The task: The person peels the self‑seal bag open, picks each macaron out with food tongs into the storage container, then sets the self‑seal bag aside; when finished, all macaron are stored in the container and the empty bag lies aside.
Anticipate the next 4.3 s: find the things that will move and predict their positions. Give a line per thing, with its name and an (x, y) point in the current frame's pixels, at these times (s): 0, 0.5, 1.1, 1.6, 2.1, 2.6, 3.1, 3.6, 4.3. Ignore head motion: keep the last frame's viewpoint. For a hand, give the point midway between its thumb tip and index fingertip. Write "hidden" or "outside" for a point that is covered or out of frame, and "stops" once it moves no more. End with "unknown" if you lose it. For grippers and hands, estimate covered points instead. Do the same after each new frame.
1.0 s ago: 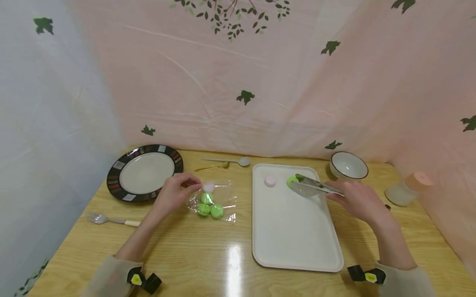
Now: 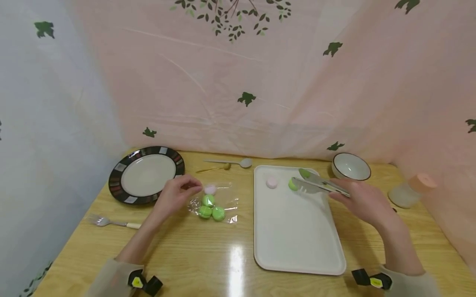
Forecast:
metal food tongs: (325, 185) (285, 187) (260, 195) (253, 198) (248, 203) stops
right hand: (329, 190) (289, 192) (264, 198) (256, 201) (252, 208) stops

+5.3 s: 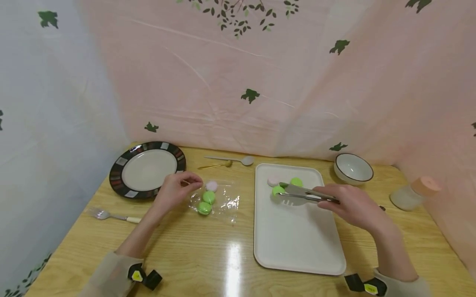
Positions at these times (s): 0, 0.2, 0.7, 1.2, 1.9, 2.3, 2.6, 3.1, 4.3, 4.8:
metal food tongs: (312, 195) (308, 198) (305, 201) (305, 201) (306, 201) (306, 201) (306, 200) (294, 191) (241, 195) (239, 194)
green macaron: (278, 192) (276, 196) (274, 201) (274, 201) (274, 200) (274, 201) (274, 201) (275, 202) hidden hidden
right hand: (314, 198) (313, 201) (311, 204) (312, 204) (311, 205) (312, 205) (312, 205) (299, 195) (246, 197) (244, 197)

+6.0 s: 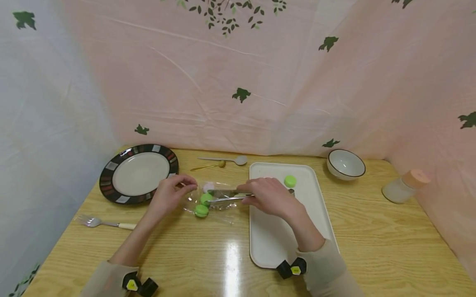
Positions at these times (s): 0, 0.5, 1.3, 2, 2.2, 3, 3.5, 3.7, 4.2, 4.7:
metal food tongs: (236, 196) (235, 196) (238, 196) (239, 197) (239, 197) (313, 194) (326, 201) stops
green macaron: (206, 199) (206, 199) (208, 199) (210, 201) (210, 201) (278, 189) (292, 199) stops
right hand: (241, 200) (240, 201) (242, 201) (245, 202) (245, 202) (315, 198) (331, 205) stops

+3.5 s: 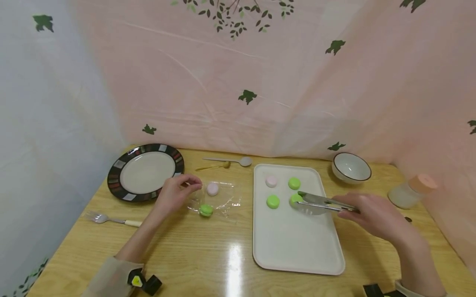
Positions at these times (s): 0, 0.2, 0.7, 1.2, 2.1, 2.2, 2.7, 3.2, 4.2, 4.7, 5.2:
metal food tongs: (331, 204) (330, 205) (331, 205) (330, 205) (331, 205) (331, 205) (330, 205) (323, 197) (247, 190) (242, 188) (241, 189)
right hand: (336, 208) (335, 209) (336, 210) (336, 210) (336, 210) (336, 210) (335, 210) (325, 200) (252, 196) (245, 193) (245, 194)

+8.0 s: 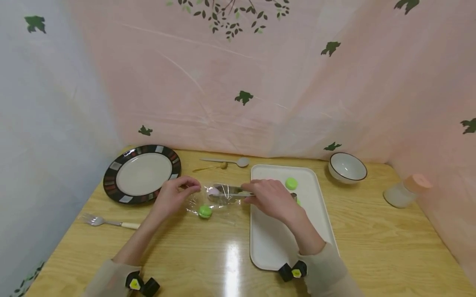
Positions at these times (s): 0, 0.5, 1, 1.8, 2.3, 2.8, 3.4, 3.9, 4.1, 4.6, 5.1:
metal food tongs: (240, 192) (263, 196) (308, 215) (304, 224) (304, 224) (306, 214) (261, 194) (246, 199) (241, 200) (234, 205) (233, 205)
pink macaron: (213, 194) (234, 196) (272, 214) (270, 225) stops
right hand: (245, 199) (269, 201) (311, 218) (310, 228) (310, 228) (308, 217) (264, 198) (251, 203) (247, 204) (241, 207) (239, 209)

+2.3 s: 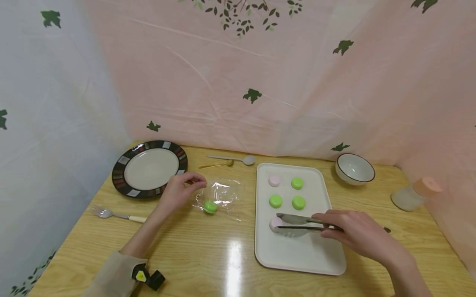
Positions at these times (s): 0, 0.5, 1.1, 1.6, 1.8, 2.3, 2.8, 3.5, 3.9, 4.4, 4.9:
metal food tongs: (311, 224) (313, 214) (267, 192) (253, 197) (247, 198) (241, 202) (240, 203) (239, 202) (239, 202) (241, 201) (246, 199)
right hand: (316, 228) (315, 217) (271, 196) (258, 201) (254, 202) (247, 205) (246, 207) (245, 206) (244, 206) (247, 205) (250, 202)

